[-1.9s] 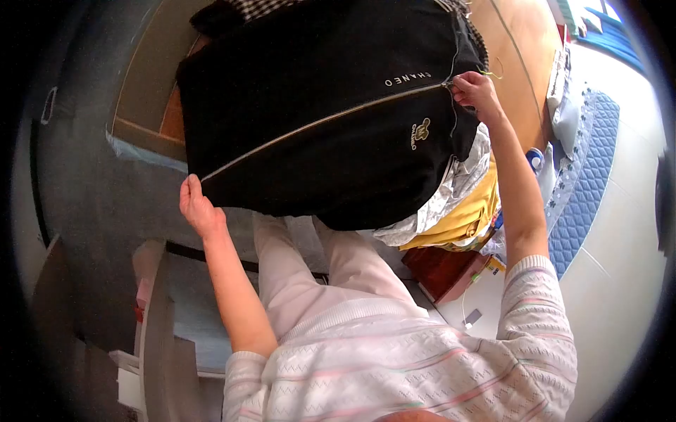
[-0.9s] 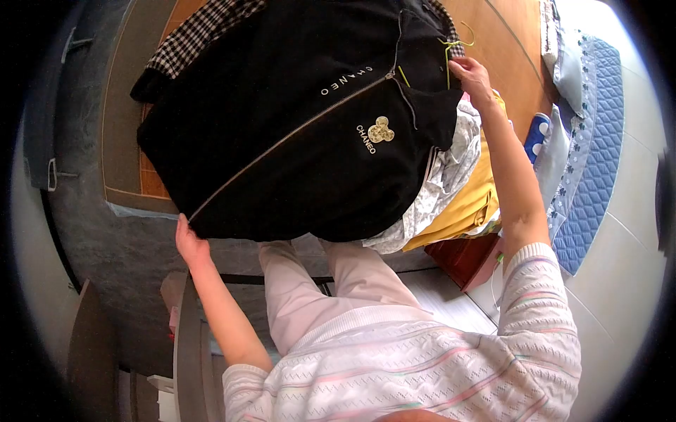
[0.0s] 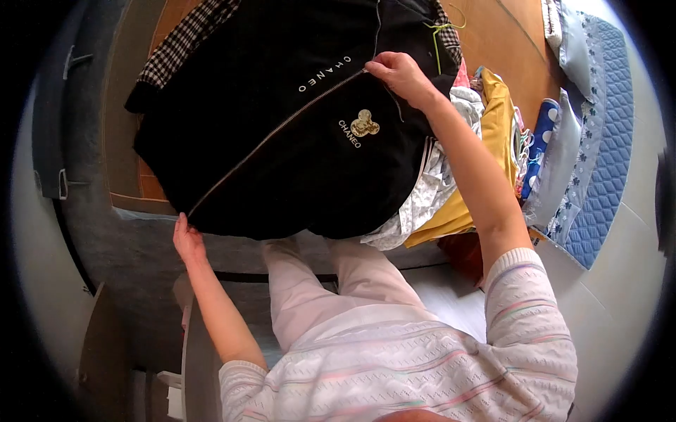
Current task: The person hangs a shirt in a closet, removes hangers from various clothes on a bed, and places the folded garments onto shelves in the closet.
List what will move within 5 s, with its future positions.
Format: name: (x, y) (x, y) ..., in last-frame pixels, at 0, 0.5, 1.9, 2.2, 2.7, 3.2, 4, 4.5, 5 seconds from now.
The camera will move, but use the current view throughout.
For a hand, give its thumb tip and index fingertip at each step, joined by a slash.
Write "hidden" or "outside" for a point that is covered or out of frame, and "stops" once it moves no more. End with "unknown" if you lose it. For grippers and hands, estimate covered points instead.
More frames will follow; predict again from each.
black zip jacket on green hanger: (294, 118) (294, 117) (360, 318) outside hidden outside outside outside (221, 377)
right hand: (367, 66)/(370, 69) (347, 109)/(352, 91) (508, 208)/(530, 151) unknown

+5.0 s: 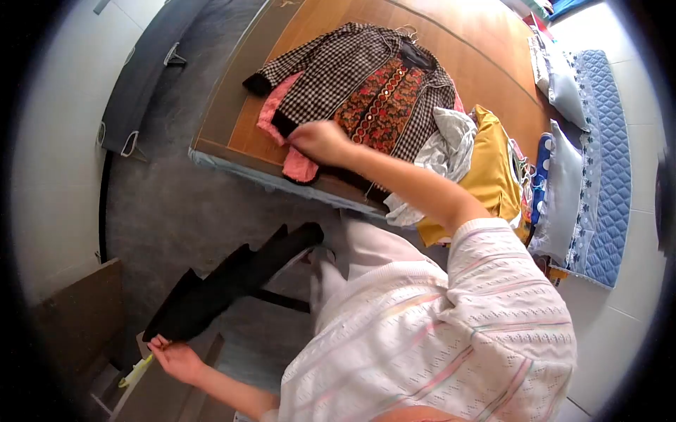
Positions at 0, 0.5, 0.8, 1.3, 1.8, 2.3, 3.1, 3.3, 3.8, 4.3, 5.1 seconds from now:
black zip jacket on green hanger: (227, 283) (235, 247) (236, 223) (239, 201) (245, 196) (261, 181) (250, 248) (254, 296) (222, 387) outside outside
checkered jacket with floral top on purple hanger: (370, 100) (361, 113) (362, 111) (364, 114) (363, 119) (365, 90) (325, 124) (298, 184) (195, 314) (188, 382) outside
left hand: (149, 344)/(153, 338) (155, 300)/(163, 295) (148, 276)/(158, 275) (155, 239)/(165, 238) (166, 236)/(175, 239) (183, 215)/(194, 214) (175, 283)/(187, 284) (182, 321)/(191, 318) (211, 410)/(215, 407) outside outside
right hand: (296, 142)/(294, 138) (435, 68)/(435, 68) (433, 61)/(433, 58) (434, 63)/(432, 59) (437, 62)/(442, 59) (428, 73)/(427, 70) (376, 159)/(377, 150) (339, 236)/(339, 220) (189, 345)/(179, 329) (173, 409)/(171, 402) outside

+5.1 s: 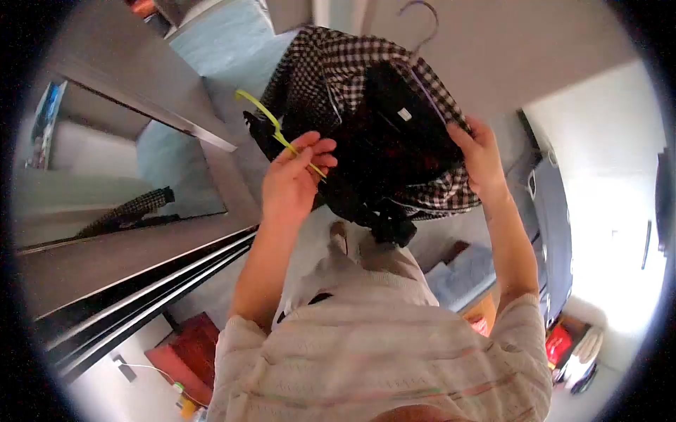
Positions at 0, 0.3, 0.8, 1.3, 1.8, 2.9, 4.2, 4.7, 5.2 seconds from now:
black zip jacket on green hanger: (343, 198) (264, 121) (216, 35) outside outside outside outside stops
checkered jacket with floral top on purple hanger: (375, 127) (333, 63) outside outside outside outside outside stops
left hand: (307, 149)/(316, 136) (251, 87)/(265, 81) (194, 30)/(202, 32) outside outside outside outside outside outside
right hand: (450, 125)/(443, 124) (391, 58)/(385, 58) outside outside outside outside outside outside outside

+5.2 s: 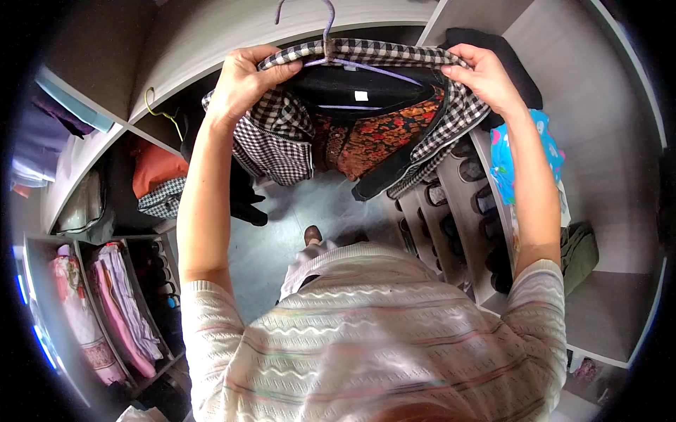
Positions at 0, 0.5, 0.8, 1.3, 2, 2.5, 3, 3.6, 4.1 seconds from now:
checkered jacket with floral top on purple hanger: (354, 127) (342, 131) (343, 126) (341, 124) (333, 144) (324, 146) (329, 150) (343, 165) (353, 164)
left hand: (298, 68)/(290, 69) (291, 70)/(284, 72) (291, 70)/(281, 77) (296, 71)/(290, 76) (282, 89)/(280, 77) (248, 105)/(254, 101) (276, 92)/(266, 97) (286, 149)/(278, 172) (279, 159)/(261, 179)
right hand: (445, 69)/(441, 63) (458, 85)/(460, 81) (467, 87)/(465, 88) (411, 89)/(399, 98) (412, 138)/(419, 145) (416, 136)/(421, 144) (420, 142)/(429, 150) (405, 188)/(414, 174) (427, 140)/(428, 149)

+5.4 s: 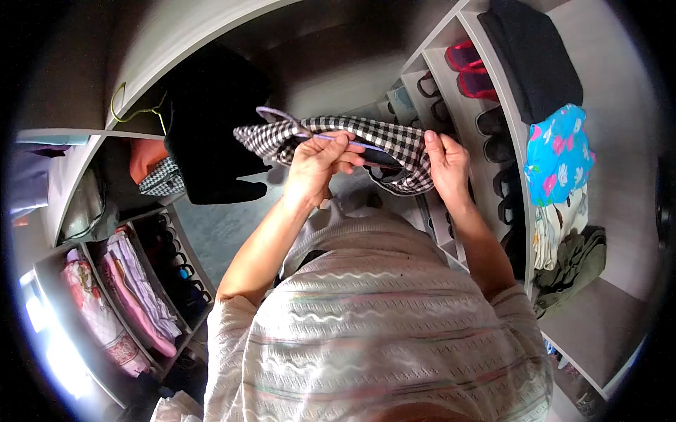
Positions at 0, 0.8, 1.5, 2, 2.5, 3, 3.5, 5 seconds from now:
checkered jacket with floral top on purple hanger: (354, 150) (339, 124) (368, 124) (367, 73) (391, 27) (425, 23) (430, 31) (421, 27)
left hand: (341, 137)/(352, 138) (373, 103)/(380, 111) (389, 108)/(388, 102) (343, 184)/(345, 181) (376, 196)/(377, 193) (375, 192)/(376, 187) (376, 186)/(378, 182) (349, 189)/(351, 187)
right hand: (427, 134)/(430, 155) (388, 121)/(393, 120) (418, 140)/(422, 147) (384, 35)/(392, 41) outside outside outside (372, 76)/(373, 73)

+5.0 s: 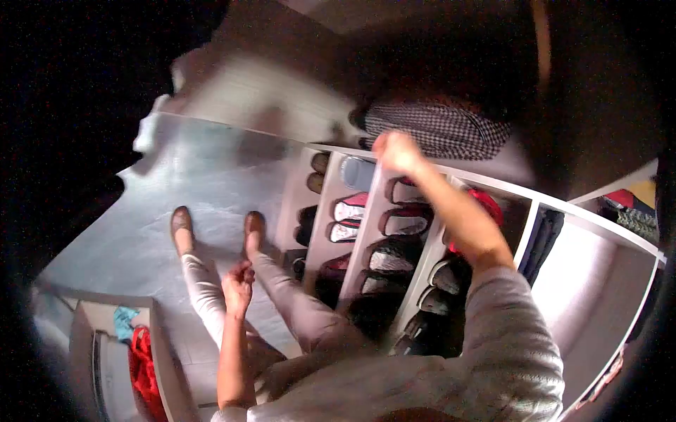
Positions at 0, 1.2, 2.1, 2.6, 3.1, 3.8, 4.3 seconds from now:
black zip jacket on green hanger: (79, 95) (183, 43) (325, 140) (398, 100) (418, 111) stops
right hand: (378, 152)/(378, 148) (282, 321)/(280, 311) (448, 207)/(446, 191) (488, 122)/(488, 127) (505, 115)/(504, 116) (495, 130)/(498, 131) (493, 133)/(496, 133)

